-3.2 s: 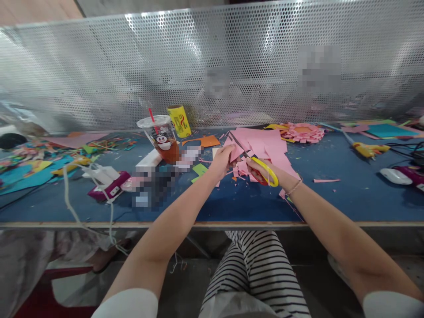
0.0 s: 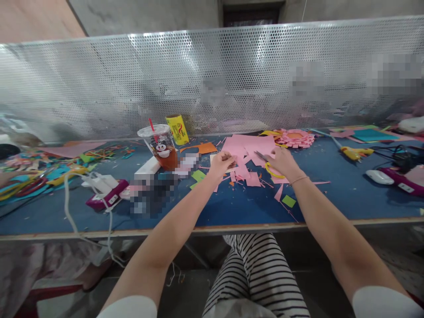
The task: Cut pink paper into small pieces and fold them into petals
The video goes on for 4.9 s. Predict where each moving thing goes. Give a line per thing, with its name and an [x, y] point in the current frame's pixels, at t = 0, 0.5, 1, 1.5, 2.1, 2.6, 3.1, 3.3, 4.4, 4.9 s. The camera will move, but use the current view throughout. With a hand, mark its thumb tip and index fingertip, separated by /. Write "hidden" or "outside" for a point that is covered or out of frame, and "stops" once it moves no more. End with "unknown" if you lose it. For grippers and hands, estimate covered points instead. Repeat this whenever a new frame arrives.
scissors with yellow and red handles: [272, 163] [280, 165] stops
small pink paper piece: [237, 160] [242, 162] [244, 161] [242, 162] [244, 160] stops
left hand: [238, 157]/[232, 160] [242, 162]/[240, 161] [244, 161]/[243, 160] [240, 163]/[240, 160] [244, 167]/[243, 160] [239, 163]/[240, 159] [241, 161]/[241, 160] [245, 164]/[240, 159] [244, 159]/[241, 160] [244, 160]/[240, 160]

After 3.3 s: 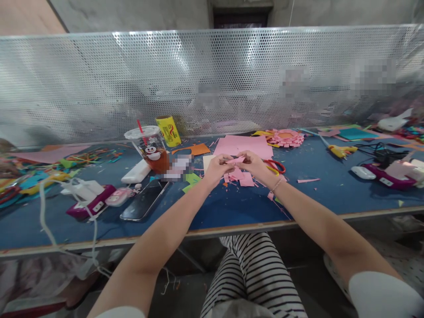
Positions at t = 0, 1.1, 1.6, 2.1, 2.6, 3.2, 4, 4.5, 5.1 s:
left hand: [237, 165]/[232, 160] [236, 160]/[233, 161] [236, 160]/[233, 161] [236, 160]/[233, 161] [236, 160]/[233, 160] [237, 162]/[234, 162] [233, 158]/[233, 158] [232, 158]/[232, 156] [228, 154]/[229, 157]
right hand: [236, 165]/[238, 157] [238, 160]/[238, 159] [240, 157]/[238, 158] [242, 156]/[242, 160] [248, 151]/[243, 157] [238, 160]/[238, 160] stops

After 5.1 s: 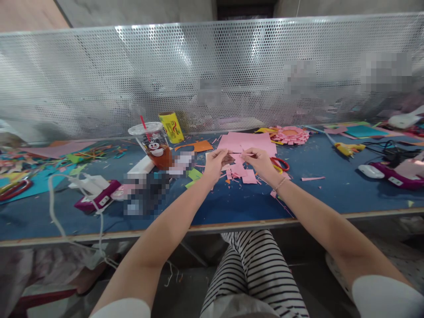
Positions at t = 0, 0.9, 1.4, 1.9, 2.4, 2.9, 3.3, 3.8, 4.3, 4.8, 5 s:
left hand: [231, 151]/[232, 154] [236, 156]/[236, 157] [234, 157]/[234, 160] [238, 162]/[236, 166] [238, 161]/[234, 166] [234, 160]/[235, 159] [242, 163]/[242, 161] [238, 160]/[236, 155] [237, 161]/[235, 156] [235, 157]/[231, 156] [236, 158]/[231, 156]

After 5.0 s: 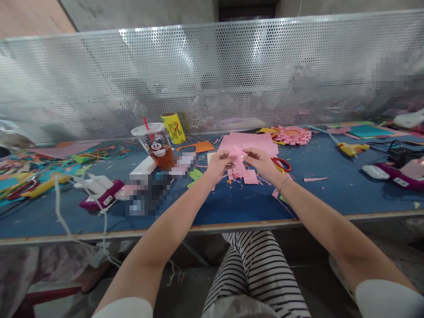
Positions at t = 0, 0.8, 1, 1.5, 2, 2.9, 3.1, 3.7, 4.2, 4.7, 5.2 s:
left hand: [237, 158]/[232, 156] [238, 159]/[234, 157] [239, 161]/[236, 157] [234, 159]/[236, 157] [240, 160]/[235, 156] [241, 161]/[236, 158] [242, 163]/[237, 158] [244, 162]/[239, 161] [241, 159]/[236, 160] stops
right hand: [243, 158]/[241, 153] [242, 159]/[243, 154] [242, 160]/[243, 157] [247, 157]/[241, 157] [243, 159]/[241, 155] [242, 161]/[240, 156] [242, 160]/[240, 156] [244, 160]/[242, 162] [245, 158]/[241, 156] [242, 159]/[244, 158] [243, 160]/[246, 161]

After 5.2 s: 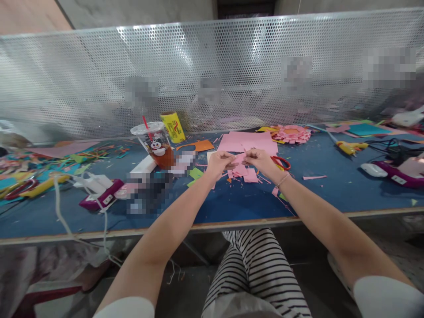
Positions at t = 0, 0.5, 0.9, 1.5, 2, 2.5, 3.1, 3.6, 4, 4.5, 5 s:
right hand: [242, 159]/[245, 160] [243, 157]/[244, 160] [244, 156]/[242, 151] [241, 160]/[243, 157] [242, 159]/[245, 157] [242, 159]/[250, 160] [246, 157]/[244, 155] [242, 158]/[242, 154] [242, 155]/[243, 154] [243, 156]/[243, 155] [243, 158]/[243, 159]

